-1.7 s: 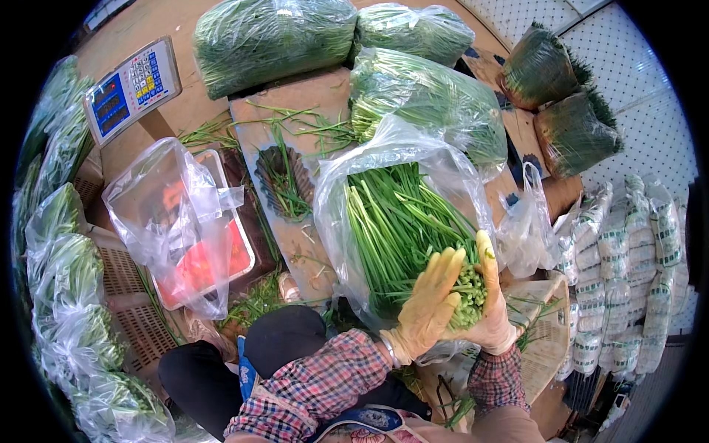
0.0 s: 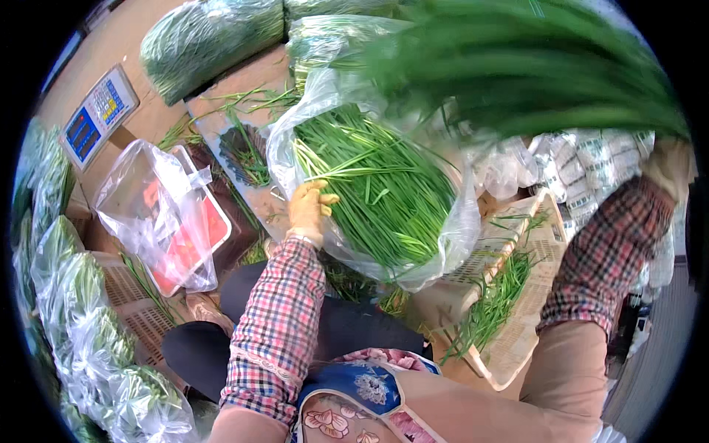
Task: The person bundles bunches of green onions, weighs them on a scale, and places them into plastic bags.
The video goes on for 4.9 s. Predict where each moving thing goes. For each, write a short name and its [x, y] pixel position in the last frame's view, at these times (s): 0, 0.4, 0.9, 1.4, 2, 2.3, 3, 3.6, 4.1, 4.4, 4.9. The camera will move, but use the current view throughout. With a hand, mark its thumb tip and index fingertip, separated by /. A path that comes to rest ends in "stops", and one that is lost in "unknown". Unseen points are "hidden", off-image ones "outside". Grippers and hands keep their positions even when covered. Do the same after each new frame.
large bunch of green onions: [521, 72] [459, 108] [369, 187] [361, 196] [366, 194] [349, 186] [335, 184] [339, 182] [338, 182] [408, 188] [393, 145]
left hand: [319, 188]/[325, 181] [346, 208]/[404, 211] [360, 242]/[367, 241] [335, 239]/[342, 237] [352, 250]/[350, 247] [335, 242]/[354, 245] [331, 246]/[341, 243] [340, 244]/[349, 238] [347, 255]/[349, 249] [346, 266]/[337, 237] [245, 258]/[212, 227]

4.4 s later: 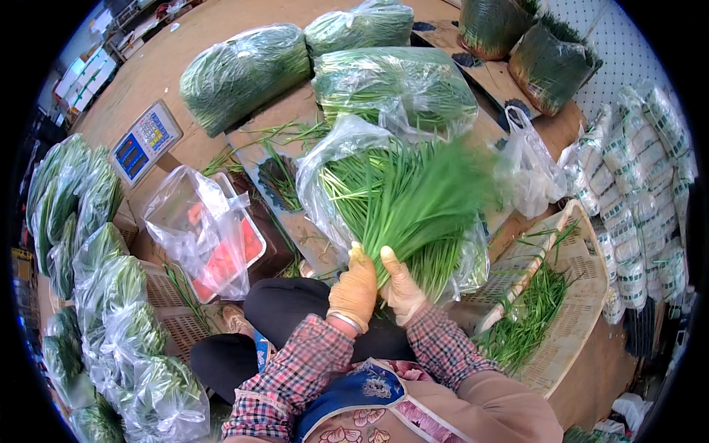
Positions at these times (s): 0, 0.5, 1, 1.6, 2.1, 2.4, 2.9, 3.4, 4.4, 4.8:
clear plastic bag: [199, 227] [199, 227] [199, 227] [218, 215] [177, 254] [183, 257] [196, 228] stops
large bunch of green onions: [421, 205] [396, 165] [236, 116] [146, 262] [195, 248] [204, 234] [211, 225] stops
medium bunch of green onions: [441, 260] [441, 260] [441, 260] [441, 260] [441, 260] [441, 260] [441, 260] [441, 260] [439, 223] [437, 218]
left hand: [367, 281]/[359, 253] [272, 266]/[246, 238] [197, 238]/[158, 251] [164, 272]/[162, 260] [113, 288]/[102, 279] [116, 287]/[104, 278] [141, 286]/[122, 267] [314, 267]/[312, 241] [391, 250]/[404, 267] [404, 279]/[401, 272]
right hand: [386, 252]/[369, 241] [371, 229]/[354, 212] [233, 210]/[230, 186] [198, 254]/[186, 237] [232, 226]/[231, 218] [245, 226]/[246, 211] [208, 208]/[210, 201] [456, 253]/[456, 248] [438, 281]/[430, 271] [453, 268]/[445, 268]

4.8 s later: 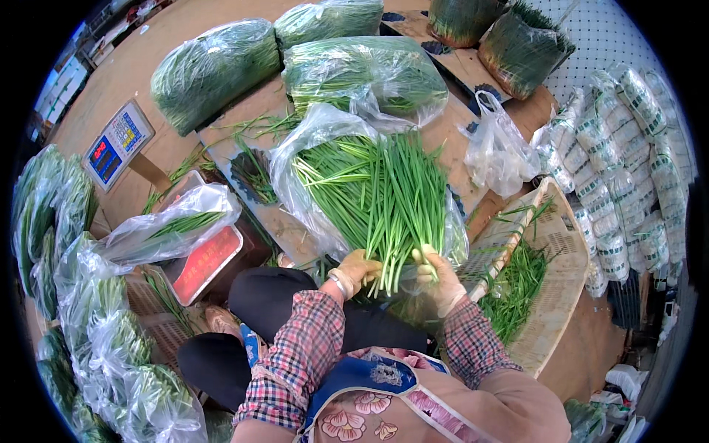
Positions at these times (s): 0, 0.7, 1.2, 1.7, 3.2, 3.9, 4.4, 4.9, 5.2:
medium bunch of green onions: [412, 199] [410, 196] [443, 159] [360, 198] [357, 193] [345, 199] [346, 196] [420, 198] [370, 148]
small bunch of green onions: hidden [383, 225] [381, 207] hidden [397, 221] stops
left hand: [383, 263]/[379, 257] [395, 270]/[396, 275] [382, 254]/[366, 237] [381, 256]/[391, 256] [366, 266]/[377, 256] [356, 259]/[362, 256] [363, 256]/[366, 249] [371, 270]/[360, 231] [283, 259]/[260, 227]
right hand: [432, 248]/[423, 249] [434, 241]/[428, 243] [453, 233]/[451, 227] [378, 280]/[391, 248] [402, 188]/[405, 189] [411, 211]/[416, 219] [591, 210]/[584, 202] [382, 230]/[374, 217] [346, 198]/[345, 184]

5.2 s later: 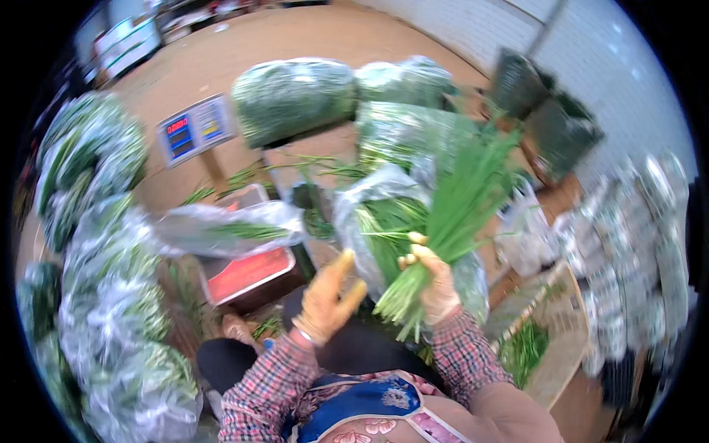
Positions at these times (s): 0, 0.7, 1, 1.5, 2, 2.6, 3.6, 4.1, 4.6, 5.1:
clear plastic bag: [230, 229] [274, 217] [220, 228] [228, 212] stops
medium bunch of green onions: [454, 216] [148, 265] [224, 229] [226, 211] stops
small bunch of green onions: [460, 275] [460, 275] [460, 275] [460, 275] [460, 275] [445, 269] [487, 276] [408, 255] [392, 208] [279, 78]
left hand: [358, 285]/[347, 253] [172, 242]/[163, 240] [153, 253]/[149, 246] [166, 257]/[143, 248] [383, 277]/[377, 259] [405, 317]/[398, 321] [420, 306]/[411, 314] [425, 303]/[427, 298] [387, 265]/[374, 244] [163, 194]/[143, 206]
right hand: [422, 250]/[421, 239] [215, 245]/[205, 227] [267, 229]/[264, 212] [348, 237]/[348, 224] [448, 310]/[451, 311] [415, 315]/[410, 323] [485, 312]/[468, 311] [407, 322]/[405, 322] [408, 270]/[400, 269] [271, 139]/[269, 124]

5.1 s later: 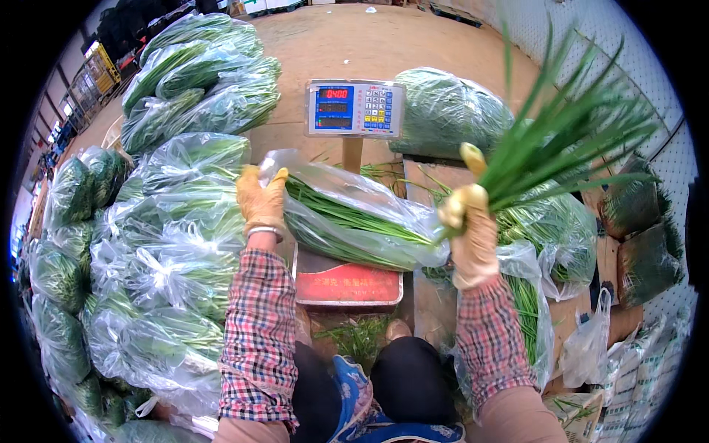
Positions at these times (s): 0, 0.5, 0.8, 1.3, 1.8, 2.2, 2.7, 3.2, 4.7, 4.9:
clear plastic bag: [349, 216] [330, 232] [346, 234] stops
small bunch of green onions: [543, 144] [334, 248] [338, 232] hidden hidden hidden hidden hidden hidden hidden
few green onion stalks: hidden hidden hidden hidden hidden [510, 323] [493, 339] [491, 312] [479, 315] [508, 324]
left hand: [289, 168]/[255, 167] [232, 217]/[229, 201] [268, 233]/[252, 219] [275, 231]/[235, 213] [477, 367]/[487, 345] [473, 358]/[473, 351] [461, 336]/[465, 334] [455, 335]/[459, 324] [464, 341]/[462, 324] [472, 353]/[476, 337]
right hand: [477, 191]/[466, 160] [401, 264]/[393, 255] [401, 265]/[398, 244] [492, 339]/[498, 325] [508, 343]/[516, 332] [492, 315]/[494, 307] [482, 356]/[487, 340] [486, 331]/[475, 331] [456, 395]/[462, 388] [485, 340]/[473, 332]

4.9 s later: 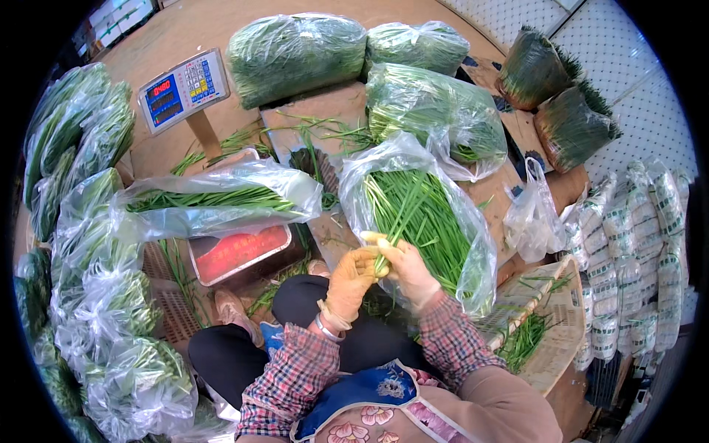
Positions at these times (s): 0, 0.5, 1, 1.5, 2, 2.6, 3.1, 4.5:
clear plastic bag: [219, 199] [219, 199] [205, 207] [228, 210] [208, 242] [205, 243] [246, 224] [237, 207]
few green onion stalks: [401, 221] [263, 156] hidden hidden hidden hidden hidden hidden
left hand: [373, 265]/[371, 248] [137, 218]/[112, 223] [133, 222]/[129, 217] [121, 219]/[138, 190] [256, 229]/[265, 228] [234, 240]/[259, 227] [202, 205]/[212, 211] [292, 248]/[298, 273]
right hand: [381, 247]/[368, 243] [234, 198]/[232, 190] [267, 199]/[255, 157] [339, 150]/[319, 154] [230, 245]/[216, 219] [226, 239]/[219, 220] [315, 164]/[308, 176] [244, 150]/[239, 150]

